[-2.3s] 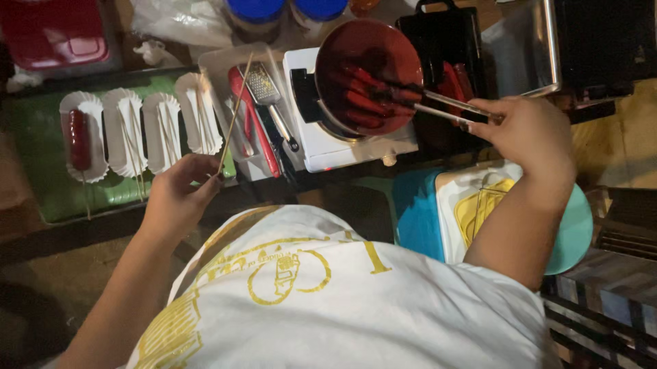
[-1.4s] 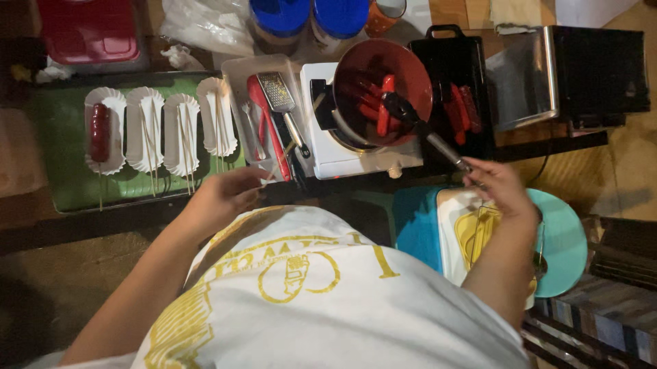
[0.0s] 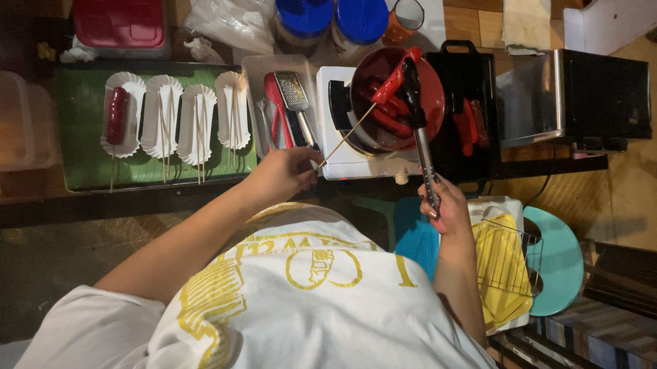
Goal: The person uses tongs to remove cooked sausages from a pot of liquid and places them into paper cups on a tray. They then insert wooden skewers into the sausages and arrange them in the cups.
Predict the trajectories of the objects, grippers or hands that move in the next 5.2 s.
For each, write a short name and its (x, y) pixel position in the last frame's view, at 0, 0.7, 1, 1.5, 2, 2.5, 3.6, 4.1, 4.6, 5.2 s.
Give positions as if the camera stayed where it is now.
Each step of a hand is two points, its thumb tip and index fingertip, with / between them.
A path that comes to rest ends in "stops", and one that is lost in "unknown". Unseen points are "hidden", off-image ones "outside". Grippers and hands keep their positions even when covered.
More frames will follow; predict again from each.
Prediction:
metal tongs with black tips: (421, 138) (418, 150) (427, 150) (428, 142) (415, 141) (435, 107) (417, 58) (428, 74) (423, 127) (404, 132)
wooden skewer: (347, 135) (367, 132) (374, 132) (372, 134) (358, 134) (250, 129) (86, 147) stops
red sausage: (395, 77) (397, 95) (399, 101) (396, 105) (380, 109) (275, 79) (96, 92) stops
wooden skewer: (162, 141) (162, 141) (162, 141) (162, 141) (162, 141) hidden hidden hidden (129, 121) (155, 118)
left hand: (315, 176)/(321, 164) (330, 168)/(337, 155) (332, 170)/(339, 156) (330, 170)/(337, 157) (330, 163)/(337, 153) (254, 162)/(256, 149) (115, 176)/(102, 171) (103, 189)/(94, 172) (151, 156)/(136, 148) (144, 151)/(139, 144)
right hand: (438, 181)/(424, 172) (433, 200)/(422, 188) (442, 196)/(429, 185) (441, 189)/(431, 177) (428, 195)/(422, 181) (444, 160)/(434, 153) (428, 115)/(418, 115) (432, 117)/(424, 113) (453, 167)/(465, 143) (436, 155)/(444, 133)

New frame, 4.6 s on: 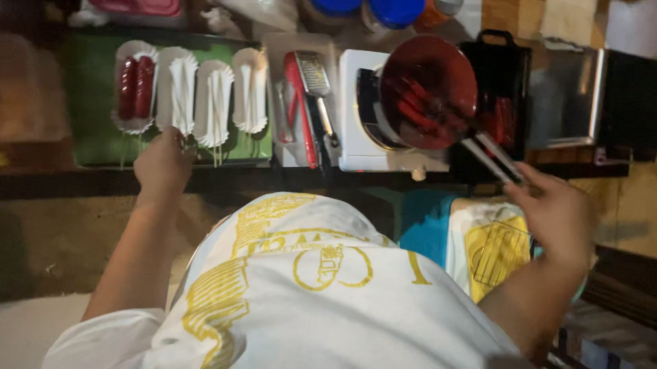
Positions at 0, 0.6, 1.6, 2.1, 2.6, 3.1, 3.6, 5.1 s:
metal tongs with black tips: (477, 144) (457, 147) (456, 136) (526, 188) (512, 190) (502, 178) (496, 168) (517, 120)
wooden skewer: (177, 113) (201, 111) (196, 78) (200, 58) (217, 50) (221, 50) (223, 48) (294, 99)
red sausage: (530, 139) (530, 139) (530, 139) (530, 139) (530, 139) (530, 139) (499, 127) (504, 110)
dark red sausage: hidden hidden hidden hidden (503, 148) (498, 141) (493, 133) (505, 61)
left hand: (192, 149)/(179, 139) (185, 143)/(180, 134) (178, 121)/(173, 117) (175, 107)/(174, 103) (190, 102)/(187, 98) (198, 102)/(192, 99) (199, 99)/(193, 94) (267, 121)/(264, 114)
right hand: (507, 188)/(522, 165) (490, 174)/(500, 152) (474, 160)/(480, 144) (537, 222)/(550, 212) (522, 226)/(538, 213) (511, 214)/(517, 204) (505, 204)/(510, 199) (526, 177)/(534, 166)

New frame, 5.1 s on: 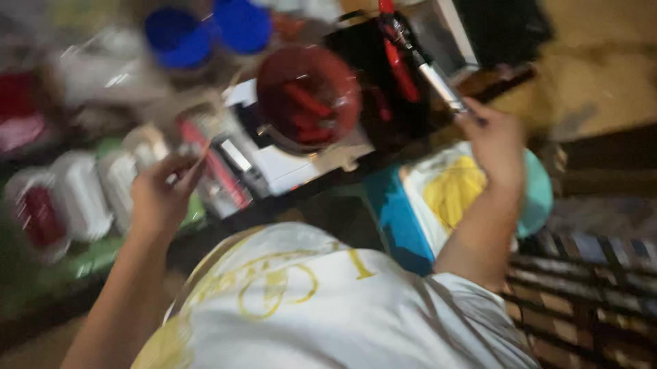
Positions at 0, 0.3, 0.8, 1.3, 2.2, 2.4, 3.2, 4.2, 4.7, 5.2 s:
metal tongs with black tips: (426, 70) (391, 105) (371, 125) (383, 98) (472, 80) (464, 121) (359, 106) (458, 110) (396, 121) (401, 78)
wooden skewer: (210, 141) (238, 116) (238, 108) (233, 109) (230, 108) (231, 111) (219, 111) (225, 109) stops
red sausage: (400, 70) (355, 99) (342, 94) (329, 89) (329, 89) (329, 89) hidden hidden hidden hidden
dark red sausage: (389, 23) (343, 81) (344, 85) (344, 88) (344, 88) (344, 88) hidden hidden hidden hidden
red sausage: (381, 103) (381, 103) (381, 103) (381, 103) (381, 103) (381, 103) (325, 126) (334, 130) hidden hidden
red sausage: (424, 84) (424, 84) (424, 84) (424, 84) (424, 84) (424, 84) (424, 84) (427, 89) (327, 124) (334, 134)
left hand: (198, 169)/(194, 164) (216, 167)/(215, 155) (215, 161)/(214, 151) (211, 163)/(210, 151) (207, 163)/(207, 152) (208, 162)/(210, 153) (197, 167)/(197, 157) (203, 165)/(203, 155) (206, 167)/(206, 159) (205, 170)/(205, 162)
right hand: (457, 118)/(461, 105) (416, 128)/(423, 111) (400, 142)/(401, 120) (407, 119)/(413, 104) (496, 116)/(503, 98) (485, 147)/(494, 133) (385, 122)/(387, 101) (480, 135)/(486, 125) (447, 128)/(441, 106) (431, 94)/(435, 78)

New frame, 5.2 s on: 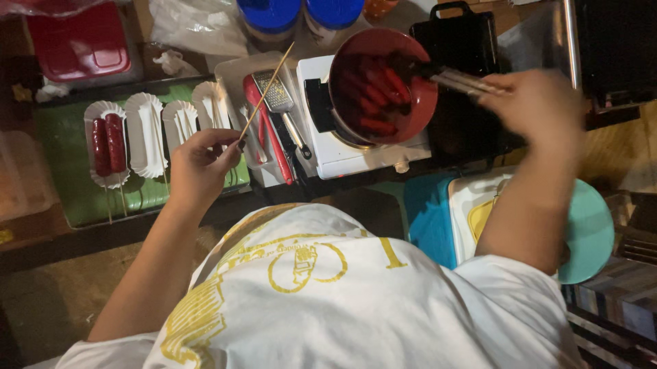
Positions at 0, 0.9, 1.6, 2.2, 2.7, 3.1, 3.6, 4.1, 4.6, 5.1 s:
metal tongs with black tips: (452, 79) (457, 88) (427, 113) (441, 108) (427, 109) (416, 120) (427, 123) (435, 122) (434, 123) (429, 125)
wooden skewer: (267, 90) (267, 91) (268, 95) (267, 98) (267, 98) (270, 103) (280, 112) (356, 137) (369, 140) (370, 136)
red sausage: hidden hidden hidden hidden hidden hidden (384, 93) (409, 65) (412, 64) (403, 68)
left hand: (239, 147)/(240, 139) (239, 146)/(240, 136) (241, 149)/(243, 142) (226, 150)/(235, 132) (228, 148)/(237, 131) (230, 149)/(238, 137) (261, 164)/(266, 154) (325, 183)/(330, 177) (339, 184)/(345, 179) (343, 178)/(346, 175)
right hand: (482, 100)/(488, 84) (487, 116)/(497, 95) (465, 137)/(469, 116) (463, 135)/(471, 113) (453, 136)/(460, 113) (437, 136)/(441, 118) (466, 163)/(460, 151) (457, 170)/(435, 163) (458, 172)/(434, 164) (453, 174)/(431, 166)

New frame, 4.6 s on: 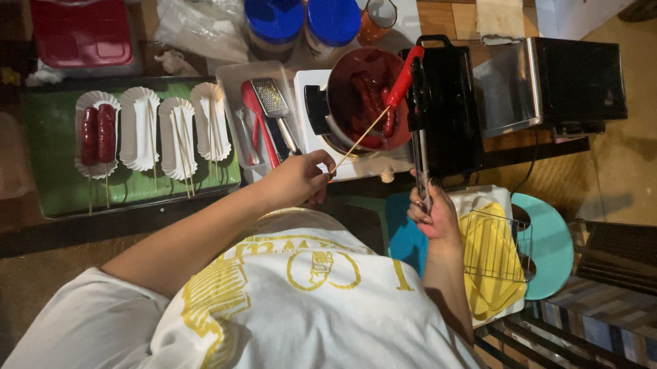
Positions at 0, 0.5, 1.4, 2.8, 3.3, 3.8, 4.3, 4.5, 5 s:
metal tongs with black tips: (419, 135) (413, 137) (424, 143) (417, 144) (416, 144) (407, 145) (411, 134) (421, 119) (405, 72)
wooden skewer: (360, 139) (361, 135) (361, 126) (362, 128) (360, 128) (353, 128) (329, 125) (263, 117) (115, 149)
red sausage: (404, 78) (398, 78) (400, 83) (385, 106) (379, 107) (368, 113) (348, 94) (276, 77) (110, 115)
left hand: (327, 178)/(332, 174) (331, 173)/(334, 171) (326, 163)/(333, 157) (328, 165)/(335, 164) (330, 163)/(335, 161) (328, 159)/(334, 157) (311, 154)/(316, 151) (256, 152)/(260, 149) (116, 174)/(113, 165)
right hand: (435, 183)/(414, 174) (431, 184)/(411, 175) (443, 190)/(431, 177) (434, 189)/(426, 176) (438, 189)/(430, 176) (431, 193)/(424, 179) (432, 180)/(419, 169) (434, 162)/(423, 151) (425, 128)/(411, 118)

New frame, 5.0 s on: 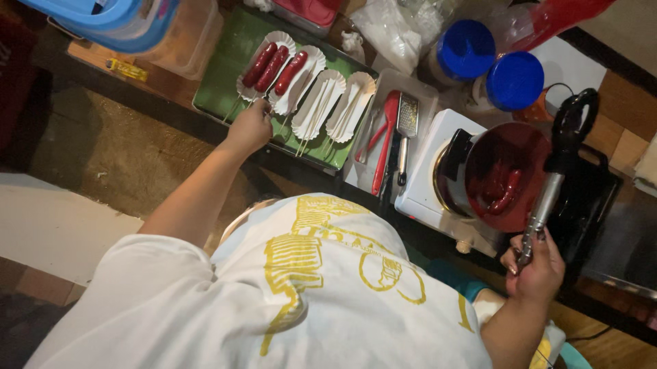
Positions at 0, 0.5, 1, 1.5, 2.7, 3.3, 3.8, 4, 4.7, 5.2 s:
metal tongs with black tips: (551, 179) (549, 184) (545, 183) (524, 212) (507, 227) (502, 240) (511, 244) (509, 242) stops
wooden skewer: (294, 100) (294, 100) (301, 97) hidden (418, 115) (465, 204) (470, 210) (470, 211) (467, 209) (470, 203)
red sausage: hidden hidden hidden hidden (493, 176) (512, 192) (531, 188) (531, 185) (533, 185) (536, 181)
left hand: (266, 115)/(267, 107) (270, 111)/(263, 100) (288, 122)/(286, 113) (284, 115)/(282, 117) (375, 150)/(377, 140) (424, 218)/(423, 219) (431, 224)/(430, 226) (431, 224)/(430, 226) (428, 223)/(427, 223) (427, 217)/(428, 219)
right hand: (541, 235)/(529, 219) (539, 236)/(528, 223) (538, 236)/(530, 222) (533, 259)/(547, 248) (522, 272)/(526, 261) (504, 288)/(483, 272) (506, 289)/(488, 270) (504, 288)/(487, 269) (506, 286)/(490, 267) (499, 284)/(487, 268)

